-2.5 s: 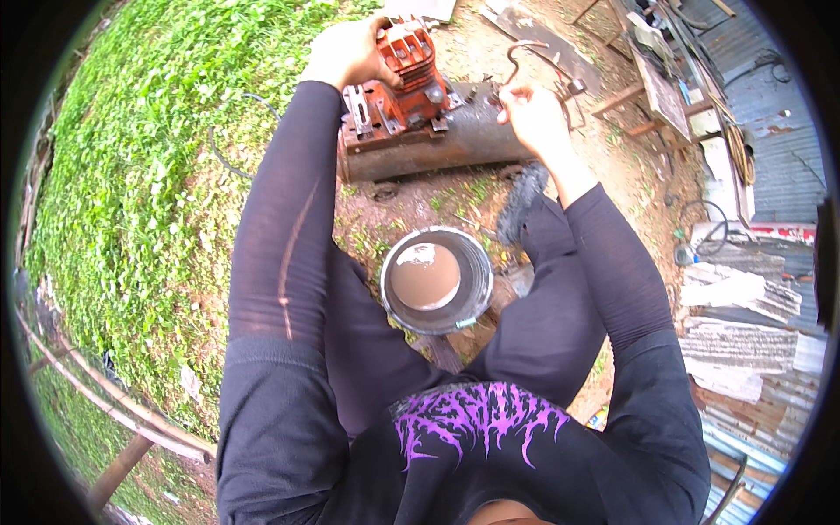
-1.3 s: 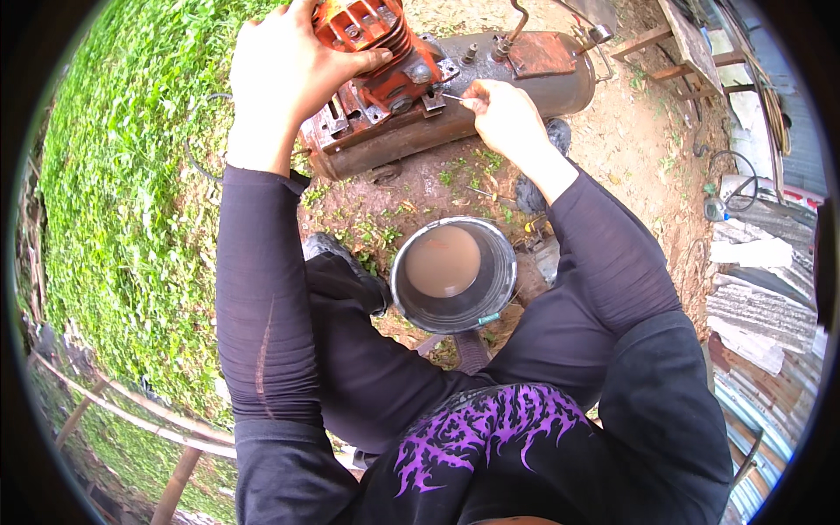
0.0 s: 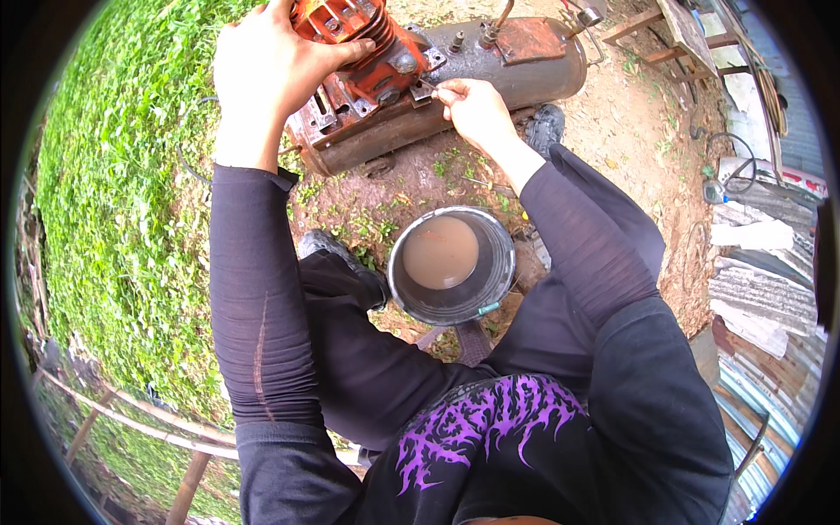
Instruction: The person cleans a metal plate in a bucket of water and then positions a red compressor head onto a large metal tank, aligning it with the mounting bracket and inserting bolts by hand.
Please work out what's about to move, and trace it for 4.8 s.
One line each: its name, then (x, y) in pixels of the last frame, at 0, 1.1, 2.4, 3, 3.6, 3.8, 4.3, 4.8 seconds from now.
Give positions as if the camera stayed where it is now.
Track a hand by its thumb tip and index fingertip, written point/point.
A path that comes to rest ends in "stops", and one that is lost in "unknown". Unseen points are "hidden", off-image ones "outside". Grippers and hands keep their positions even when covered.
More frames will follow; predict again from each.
small thin cleaning brush: (432, 87) (431, 86) (450, 87) (440, 67) (447, 77) (437, 72) (427, 76) (440, 68)
right hand: (438, 94)/(435, 95) (430, 98)/(423, 107) (453, 89)/(447, 87) (452, 67)/(449, 69) (451, 80)/(451, 84) (446, 74)/(445, 77) (436, 75)/(435, 82) (453, 70)/(452, 68)

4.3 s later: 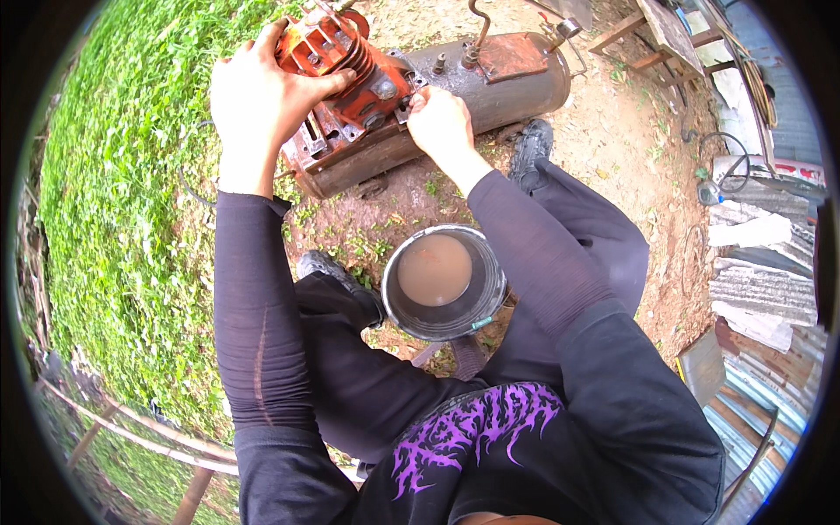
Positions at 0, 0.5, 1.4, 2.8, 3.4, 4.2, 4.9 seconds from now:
small thin cleaning brush: (411, 100) (423, 91) (425, 86) (432, 86) (435, 90) (410, 99) (418, 92)
right hand: (420, 98)/(420, 104) (435, 92)/(435, 91) (434, 85)/(435, 79) (444, 89)/(441, 85) (447, 96)/(444, 90) (413, 105)/(417, 106) (429, 108)/(432, 104)

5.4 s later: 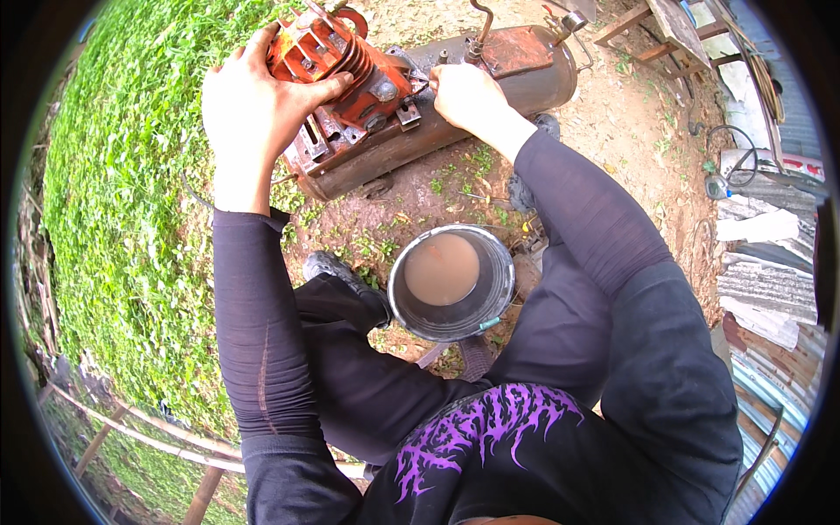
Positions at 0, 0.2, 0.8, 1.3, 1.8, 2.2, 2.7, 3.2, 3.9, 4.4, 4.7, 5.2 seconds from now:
small thin cleaning brush: (424, 87) (454, 75) (424, 87) (430, 77) (441, 83) (444, 81) (405, 76) (400, 96) (425, 103) (422, 97) (412, 106) (408, 95)
right hand: (435, 86)/(439, 83) (458, 76)/(460, 74) (433, 83)/(436, 77) (435, 84)/(440, 83) (442, 87)/(450, 91) (450, 85)/(453, 92) (416, 77)/(418, 87) (416, 96)/(421, 102) (439, 107)/(445, 114) (432, 101)/(441, 109) (426, 107)/(430, 114) (429, 101)/(431, 109)

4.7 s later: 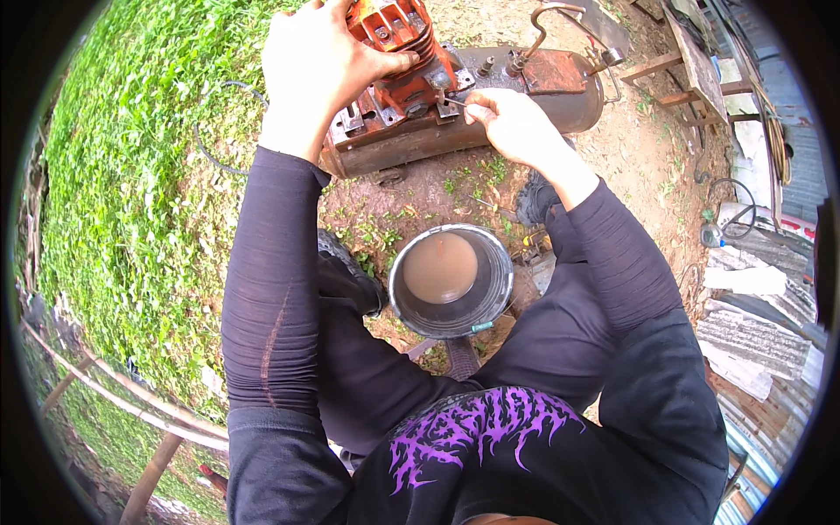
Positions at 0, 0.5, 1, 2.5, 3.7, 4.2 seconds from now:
red compressor head: (407, 59) (408, 57) (410, 55) (396, 96) (402, 58) (401, 56)
small thin cleaning brush: (455, 101) (455, 90) (457, 90) (447, 270) (463, 83) (464, 77)
right hand: (470, 104)/(470, 112) (475, 100)/(473, 108) (470, 97)/(475, 104) (457, 271)/(463, 267) (479, 94)/(479, 102) (483, 87)/(486, 97)

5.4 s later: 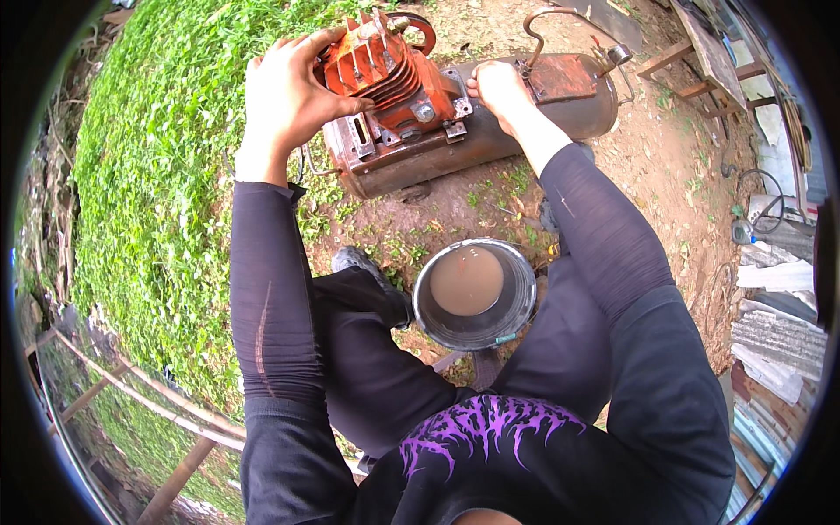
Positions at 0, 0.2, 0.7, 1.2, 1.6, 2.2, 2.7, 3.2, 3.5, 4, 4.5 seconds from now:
red compressor head: (392, 84) (390, 83) (402, 76) stops
left hand: (361, 102)/(343, 31) (348, 100)/(339, 27) (398, 44)/(329, 27) (391, 40)/(333, 29) (397, 44)/(341, 37) (395, 45)/(338, 30) (394, 45)/(338, 33) (394, 45)/(348, 38) (388, 47)/(342, 45) (382, 52)/(341, 43) (387, 54)/(341, 45)
right hand: (471, 70)/(466, 78) (475, 77)/(467, 85) (485, 78)/(488, 90) (481, 87)/(482, 97) (482, 83)/(484, 80) (476, 80)/(478, 79) (483, 73)/(487, 73) (471, 72)/(474, 72) (475, 72)/(477, 73) (475, 78)/(474, 76) (487, 79)/(486, 78)

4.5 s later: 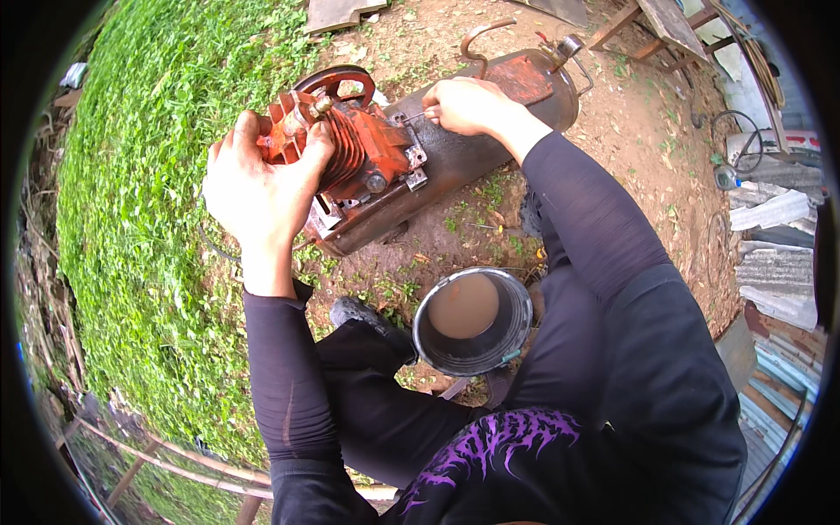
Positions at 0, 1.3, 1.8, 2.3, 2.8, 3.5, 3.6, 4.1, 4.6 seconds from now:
small thin cleaning brush: (415, 117) (413, 112) (427, 112) (402, 105) (402, 112) (401, 109) (408, 104) (417, 101) (413, 109)
right hand: (431, 113)/(430, 110) (427, 110)/(436, 115) (435, 110)/(443, 115) (414, 107)/(418, 104) (412, 111)/(415, 105) (415, 109)/(413, 104) (421, 106)/(420, 100) (428, 98)/(430, 99) (426, 106)/(427, 103)

